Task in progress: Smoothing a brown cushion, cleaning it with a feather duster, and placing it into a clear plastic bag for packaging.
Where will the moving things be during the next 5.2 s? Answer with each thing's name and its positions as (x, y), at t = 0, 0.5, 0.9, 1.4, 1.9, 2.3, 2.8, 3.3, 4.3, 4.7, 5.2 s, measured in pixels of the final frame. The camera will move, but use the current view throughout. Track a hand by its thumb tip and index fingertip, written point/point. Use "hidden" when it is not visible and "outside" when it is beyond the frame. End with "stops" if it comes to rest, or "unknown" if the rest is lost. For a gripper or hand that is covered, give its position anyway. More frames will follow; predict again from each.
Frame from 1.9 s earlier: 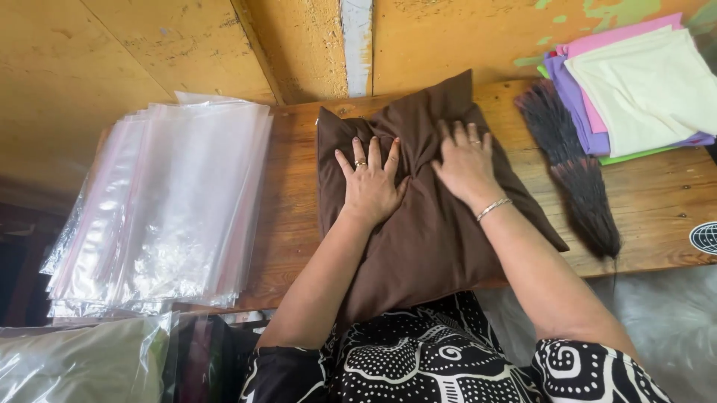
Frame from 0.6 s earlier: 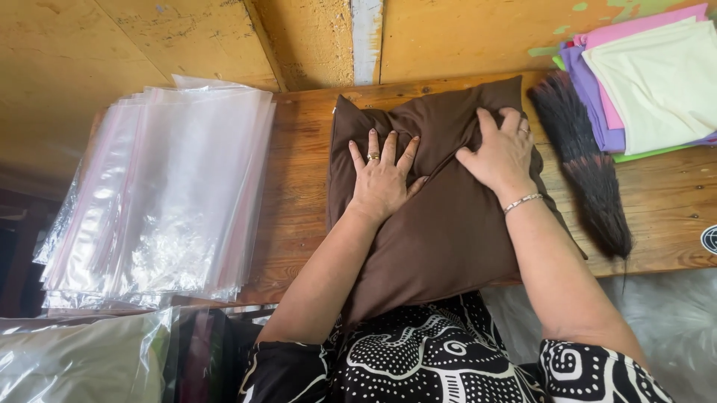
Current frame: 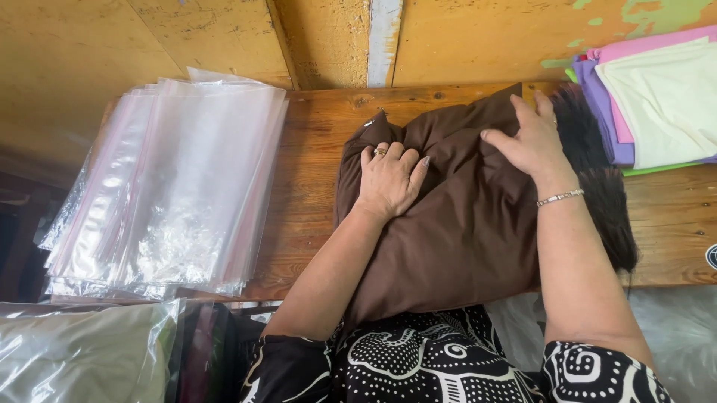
brown cushion: (444, 204) (444, 201) (439, 210) (444, 204) (449, 182) (462, 184) (464, 183) (446, 166) (439, 170) (434, 176) (433, 166)
left hand: (428, 165)/(410, 167) (427, 171)/(404, 128) (423, 176)/(411, 153) (416, 171)/(394, 165) (412, 157)/(380, 129) (419, 175)/(406, 137) (414, 174)/(395, 146) (489, 281)/(471, 245) (451, 260)/(432, 252) (438, 248)/(432, 230) (449, 253)/(443, 231)
right hand: (483, 140)/(512, 104) (461, 140)/(499, 106) (434, 141)/(457, 133) (482, 134)/(493, 121) (444, 232)/(465, 172) (437, 256)/(437, 206) (467, 247)/(483, 200) (499, 227)/(518, 211) (493, 262)/(493, 248) (490, 230)/(492, 217) (480, 247)/(474, 231)

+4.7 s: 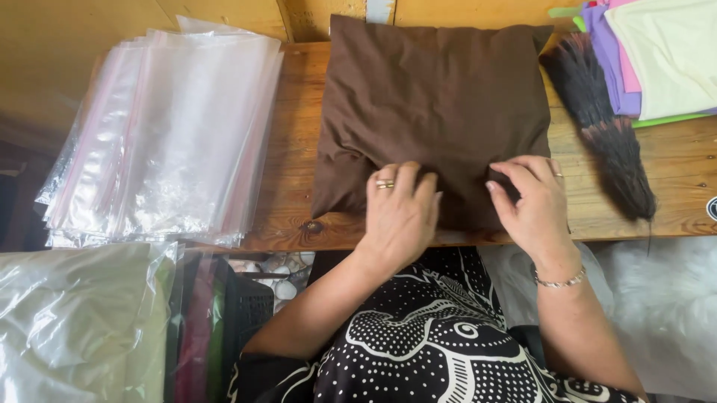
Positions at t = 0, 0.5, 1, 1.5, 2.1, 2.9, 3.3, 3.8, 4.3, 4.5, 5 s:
brown cushion: (435, 125) (434, 119) (432, 133) (435, 129) (435, 137) (453, 136) (451, 147) (452, 169) (446, 168) (442, 170) (441, 176)
left hand: (437, 197)/(431, 179) (447, 206)/(442, 186) (417, 162)/(411, 151) (421, 159)/(414, 147) (406, 190)/(401, 160) (422, 193)/(411, 188) (413, 200)/(403, 184) (411, 203)/(395, 183) (441, 165)/(431, 142) (435, 170)/(426, 144) (435, 171)/(424, 149)
right hand: (490, 182)/(492, 168) (478, 204)/(474, 187) (495, 166)/(497, 145) (475, 146)/(481, 127) (462, 191)/(467, 156) (462, 198)/(468, 176) (472, 211)/(476, 176) (500, 211)/(499, 181) (472, 155)/(476, 122) (464, 163)/(469, 129) (469, 186)/(473, 182)

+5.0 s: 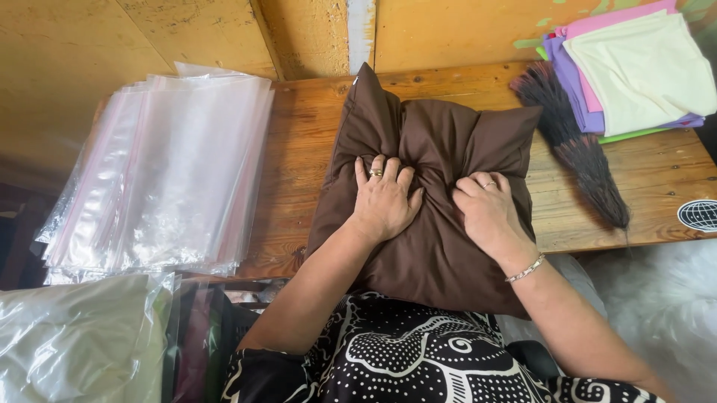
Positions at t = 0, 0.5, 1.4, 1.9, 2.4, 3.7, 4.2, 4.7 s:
brown cushion: (426, 198) (430, 198) (427, 190) (433, 163) (427, 149) (429, 160) (411, 162) (442, 176)
dark feather duster: (572, 144) (572, 144) (572, 144) (572, 144) (573, 151) (530, 127) (538, 141) (473, 162)
left hand: (419, 194)/(408, 174) (421, 192)/(412, 168) (402, 170)/(378, 127) (395, 141)/(378, 123) (427, 190)/(409, 147) (406, 222)/(412, 199) (472, 196)/(415, 142) (421, 200)/(411, 159)
right hand: (453, 206)/(457, 203) (469, 189)/(475, 174) (462, 179)/(481, 142) (475, 148)/(489, 123) (577, 162)/(584, 154) (534, 133)/(529, 120) (542, 165)/(547, 133) (477, 173)/(477, 153)

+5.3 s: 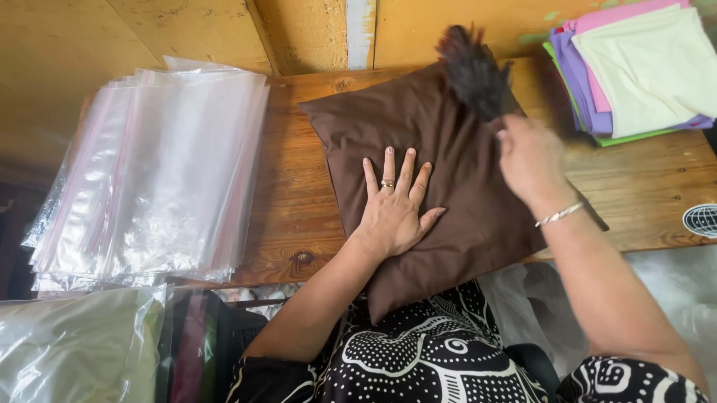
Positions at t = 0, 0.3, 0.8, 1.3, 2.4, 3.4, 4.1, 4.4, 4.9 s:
brown cushion: (439, 181) (444, 177) (447, 176) (434, 163) (420, 181) (436, 181) (432, 175) (426, 171) (438, 169)
dark feather duster: (502, 121) (407, 153) (435, 128) (547, 129) (422, 189) (538, 152) (543, 160) (479, 169) (517, 81)
left hand: (444, 211)/(428, 165) (436, 214)/(421, 172) (407, 147)/(386, 112) (401, 145)/(354, 117) (382, 146)/(364, 138) (409, 156)/(387, 176) (401, 151)/(377, 123) (385, 158)/(350, 141) (415, 192)/(378, 189)
right hand: (504, 133)/(503, 122) (420, 161)/(412, 155) (444, 156)/(445, 121) (539, 134)/(544, 111) (440, 215)/(429, 179) (539, 173)/(545, 143) (538, 184)/(548, 161) (483, 191)/(489, 160) (519, 97)/(524, 64)

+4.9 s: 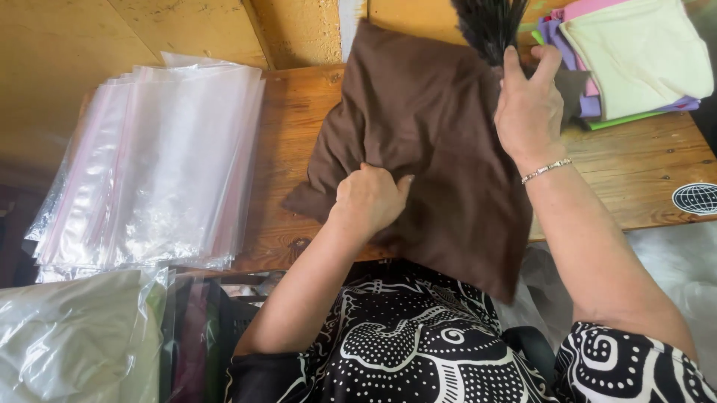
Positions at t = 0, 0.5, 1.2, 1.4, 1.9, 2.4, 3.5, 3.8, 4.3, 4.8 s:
brown cushion: (431, 157) (437, 160) (432, 157) (441, 161) (442, 139) (420, 128) (445, 177) (423, 179) (424, 147) (424, 142)
dark feather duster: (504, 65) (482, 150) (489, 131) (544, 119) (556, 68) (644, 103) (429, 156) (516, 105) (536, 139) (371, 159)
left hand: (410, 179)/(374, 178) (393, 145)/(372, 118) (389, 146)/(365, 124) (379, 125)/(351, 120) (367, 103)/(355, 93) (284, 154)/(323, 146) (414, 216)/(440, 170) (380, 188)/(386, 189) (353, 179)/(366, 162) (426, 194)/(405, 197)
right hand: (508, 82)/(512, 50) (486, 173)/(486, 144) (502, 157)/(500, 127) (530, 126)/(542, 130) (540, 76)/(552, 71) (626, 107)/(638, 98) (444, 152)/(430, 140) (521, 108)/(520, 113) (534, 145)/(544, 152) (387, 164)/(364, 153)

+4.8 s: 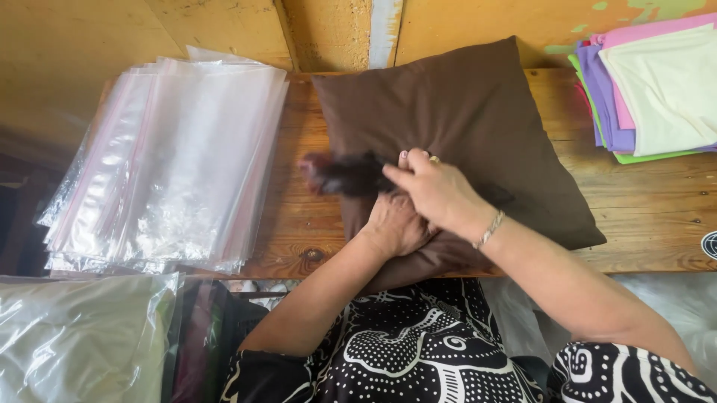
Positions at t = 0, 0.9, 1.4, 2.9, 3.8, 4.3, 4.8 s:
brown cushion: (448, 162) (460, 173) (473, 163) (466, 157) (446, 203) stops
dark feather duster: (392, 176) (539, 123) (439, 178) (509, 172) (526, 159) (415, 153) (568, 168)
left hand: (445, 217)/(422, 217) (453, 227)/(456, 178) (434, 151)/(421, 113) (432, 152)/(415, 117) (423, 145)/(407, 116) (390, 124)/(377, 99) (413, 133)/(387, 110)
right hand: (408, 183)/(385, 169) (545, 134)/(546, 128) (454, 195)/(446, 172) (510, 194)/(521, 168) (530, 171)/(533, 157) (422, 182)/(416, 156) (568, 168)/(572, 170)

